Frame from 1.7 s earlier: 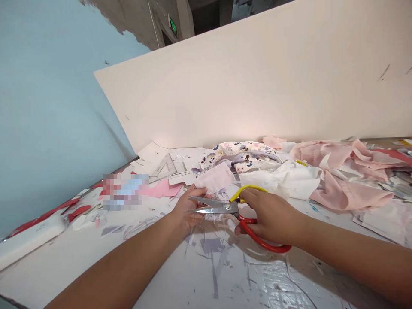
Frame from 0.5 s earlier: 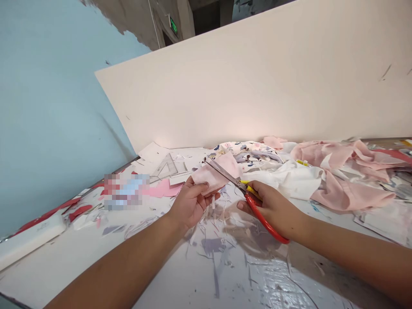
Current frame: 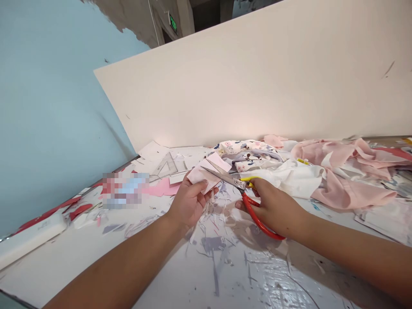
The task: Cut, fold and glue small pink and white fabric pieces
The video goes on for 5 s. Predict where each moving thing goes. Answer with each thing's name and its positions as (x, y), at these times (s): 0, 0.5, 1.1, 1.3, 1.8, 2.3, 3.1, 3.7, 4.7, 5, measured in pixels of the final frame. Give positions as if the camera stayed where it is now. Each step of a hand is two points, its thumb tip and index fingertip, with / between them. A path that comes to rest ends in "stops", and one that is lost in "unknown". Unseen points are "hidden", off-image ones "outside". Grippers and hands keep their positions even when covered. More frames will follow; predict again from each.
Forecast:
red and yellow handled scissors: (242, 186) (241, 188) (240, 190) (239, 191) (239, 191) (240, 192) (242, 192) (251, 184) (238, 214) (238, 188)
small pink fabric piece: (209, 172) (209, 172) (210, 174) (210, 175) (210, 175) (211, 177) (211, 180) (217, 180) (210, 180) (210, 172)
left hand: (210, 182)/(202, 174) (213, 182)/(205, 173) (213, 183)/(205, 177) (212, 184)/(205, 178) (213, 185)/(206, 178) (213, 186)/(207, 177) (213, 188)/(207, 180) (215, 188)/(210, 180) (202, 180)/(199, 174) (203, 175)/(201, 173)
right hand: (241, 200)/(251, 196) (238, 201)/(251, 198) (241, 201)/(248, 197) (239, 201)/(247, 198) (244, 201)/(252, 202) (245, 201)/(253, 203) (240, 198)/(251, 205) (243, 193)/(245, 196) (243, 221)/(247, 217) (239, 213)/(249, 201)

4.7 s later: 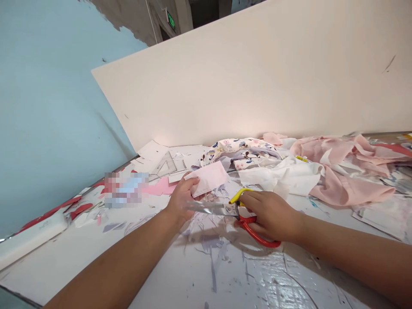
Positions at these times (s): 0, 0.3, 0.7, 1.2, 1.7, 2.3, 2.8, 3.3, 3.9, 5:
red and yellow handled scissors: (236, 211) (236, 186) (236, 189) (236, 188) (236, 189) (238, 188) (237, 192) (244, 189) (263, 176) (255, 186)
small pink fabric piece: (208, 179) (207, 171) (205, 170) (206, 170) (206, 170) (206, 171) (207, 173) (211, 178) (228, 190) (218, 186)
left hand: (200, 178)/(197, 172) (200, 173)/(198, 171) (198, 172)/(193, 172) (201, 173)/(195, 174) (201, 174)/(196, 173) (203, 175)/(196, 174) (202, 176)/(197, 174) (201, 181)/(199, 173) (209, 197)/(217, 184) (214, 189)/(209, 186)
right hand: (240, 219)/(245, 214) (236, 211)/(246, 199) (236, 214)/(248, 201) (235, 212)/(248, 200) (239, 209)/(250, 202) (245, 201)/(253, 203) (237, 201)/(251, 212) (237, 205)/(239, 201) (241, 192)/(250, 194) (241, 199)/(243, 194)

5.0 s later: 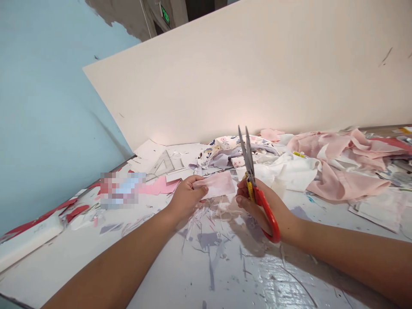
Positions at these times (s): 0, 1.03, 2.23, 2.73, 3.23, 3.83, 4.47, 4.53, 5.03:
red and yellow handled scissors: (252, 184) hidden (280, 142) (337, 97) (265, 153) (233, 188) stops
small pink fabric piece: (216, 185) (228, 205) (215, 204) stops
large white fabric: (283, 173) (283, 173) (269, 161) (279, 156) (273, 159) (265, 164) (263, 168) stops
left hand: (211, 187)/(206, 184) (227, 190)/(230, 176) (242, 156)/(237, 160) (232, 140)/(231, 141) unknown

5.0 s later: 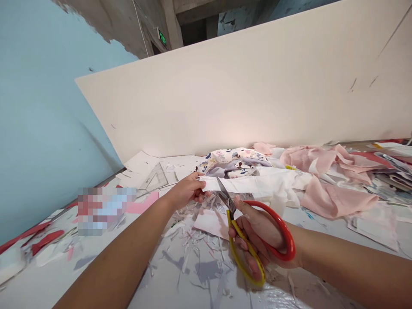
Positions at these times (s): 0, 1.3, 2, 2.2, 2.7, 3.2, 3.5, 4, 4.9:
red and yellow handled scissors: (233, 210) (231, 210) (233, 207) (233, 207) (233, 202) stops
large white fabric: (263, 185) (262, 185) (261, 184) (262, 184) (263, 183) (261, 184) (261, 184) (263, 184) (279, 188)
right hand: (237, 198)/(234, 235) (232, 202)/(239, 234) (238, 192)/(229, 229) (238, 192)/(230, 227) (239, 189)/(234, 228) (235, 191)/(238, 230) (234, 191)/(236, 230) (238, 188)/(229, 226) (230, 195)/(233, 223)

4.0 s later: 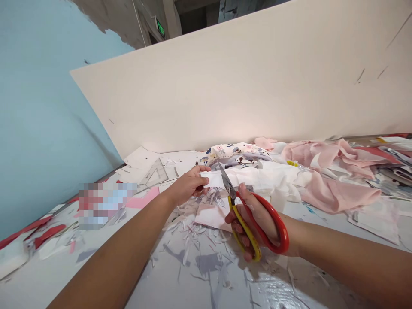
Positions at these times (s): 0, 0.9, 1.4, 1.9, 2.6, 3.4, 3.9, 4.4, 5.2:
red and yellow handled scissors: (234, 196) (233, 196) (248, 180) (249, 182) (245, 185) (254, 186) (251, 187) (243, 189) (241, 207)
large white fabric: (265, 178) (283, 181) stops
small white fabric piece: hidden (214, 180) (224, 203) (231, 206) (236, 233) (229, 219) (223, 219) (201, 189) (204, 159)
left hand: (209, 180)/(210, 171) (209, 181)/(211, 172) (222, 201)/(227, 191) (233, 217)/(232, 201) (228, 225)/(224, 213) (230, 229)/(224, 222) (227, 219)/(220, 217) (200, 191)/(198, 189) (203, 155)/(198, 162)
right hand: (239, 183)/(230, 220) (231, 190)/(234, 218) (230, 202)/(240, 196) (230, 206)/(240, 200) (236, 217)/(238, 208) (233, 209)/(241, 202) (229, 212)/(238, 203) (244, 210)/(234, 207) (261, 227)/(229, 225)

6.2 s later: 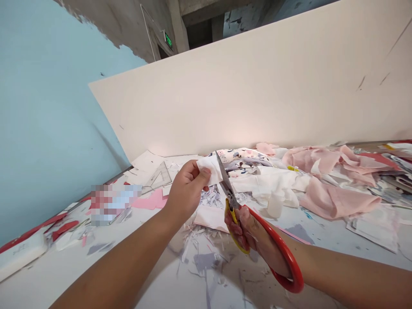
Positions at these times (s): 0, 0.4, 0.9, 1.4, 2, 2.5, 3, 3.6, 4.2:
red and yellow handled scissors: (235, 206) (236, 205) (236, 206) (234, 208) (233, 208) (236, 205) (241, 197) (245, 188) (217, 201)
small white fabric piece: (210, 169) (210, 169) (208, 170) (206, 171) (208, 174) (210, 175) (212, 176) (207, 202) (202, 212)
left hand: (209, 168)/(204, 176) (209, 168)/(204, 176) (211, 168)/(205, 183) (210, 170)/(200, 184) (213, 176)/(204, 191) (214, 177)/(205, 191) (217, 178)/(206, 193) (206, 209)/(205, 214) (200, 215)/(199, 218)

